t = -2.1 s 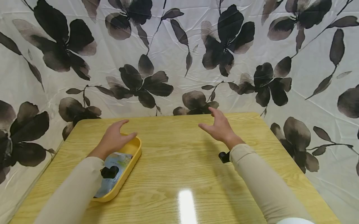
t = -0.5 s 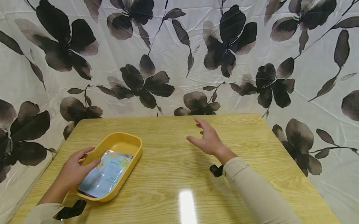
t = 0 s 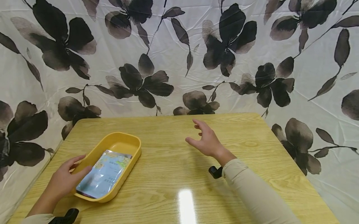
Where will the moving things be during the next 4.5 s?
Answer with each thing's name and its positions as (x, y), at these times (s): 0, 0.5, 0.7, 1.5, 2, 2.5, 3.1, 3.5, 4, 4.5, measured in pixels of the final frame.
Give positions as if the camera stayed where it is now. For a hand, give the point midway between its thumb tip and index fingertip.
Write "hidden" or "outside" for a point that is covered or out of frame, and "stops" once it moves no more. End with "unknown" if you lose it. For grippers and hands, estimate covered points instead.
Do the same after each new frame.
yellow plastic tray: (108, 167) (108, 167) (109, 167) (128, 168) (136, 171) (140, 172) stops
light blue sachet with yellow-green print: (105, 174) (105, 174) (105, 174) (105, 174) (105, 174) (105, 174) (105, 174) (105, 174) (105, 174) (137, 178)
left hand: (84, 159) (84, 164) (85, 165) (105, 166) (114, 169) (118, 175) (115, 177) stops

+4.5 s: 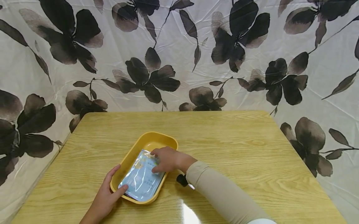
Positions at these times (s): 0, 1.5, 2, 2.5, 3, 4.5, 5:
light blue sachet with yellow-green print: (142, 174) (148, 171) (148, 170) (156, 156) (176, 139) (194, 126) (194, 128)
right hand: (147, 161) (152, 160) (153, 158) (163, 145) (182, 132) (200, 125) (199, 128)

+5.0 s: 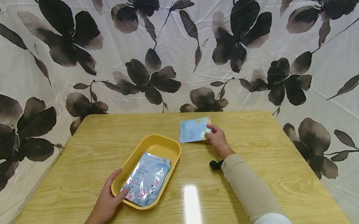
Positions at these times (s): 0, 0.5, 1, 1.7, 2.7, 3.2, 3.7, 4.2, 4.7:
right hand: (200, 130) (199, 129) (198, 127) (199, 126) (199, 120) (183, 122) (160, 135) (148, 150) (145, 154)

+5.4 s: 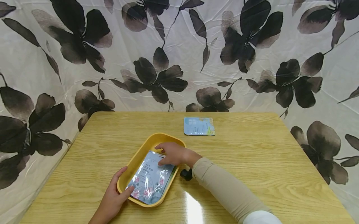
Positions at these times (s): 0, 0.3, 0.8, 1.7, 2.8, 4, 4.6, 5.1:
blue sachet with pink flowers: (151, 177) (151, 177) (151, 176) (151, 177) (152, 178) (155, 162) (170, 148) (184, 138)
right hand: (152, 156) (151, 156) (151, 156) (151, 161) (149, 168) (158, 151) (173, 140) (188, 130)

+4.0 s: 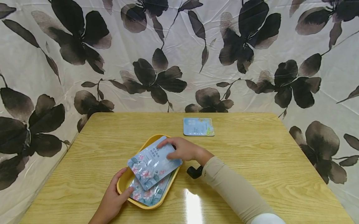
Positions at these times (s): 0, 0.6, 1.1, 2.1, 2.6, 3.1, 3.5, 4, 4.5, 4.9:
blue sachet with pink flowers: (155, 162) (169, 148) (184, 139) (209, 124) (220, 121) (228, 121) (233, 122) (233, 123) (229, 124) (228, 124)
right hand: (157, 152) (172, 140) (187, 131) (214, 118) (225, 116) (233, 115) (239, 116) (238, 116) (236, 118) (234, 119)

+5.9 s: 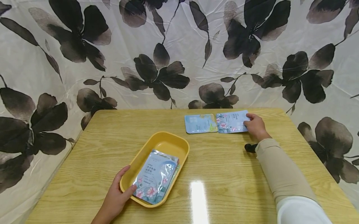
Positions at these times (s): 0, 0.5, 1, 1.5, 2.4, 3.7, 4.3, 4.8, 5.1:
right hand: (240, 118) (240, 118) (238, 118) (237, 117) (205, 124) (154, 155) (153, 159) stops

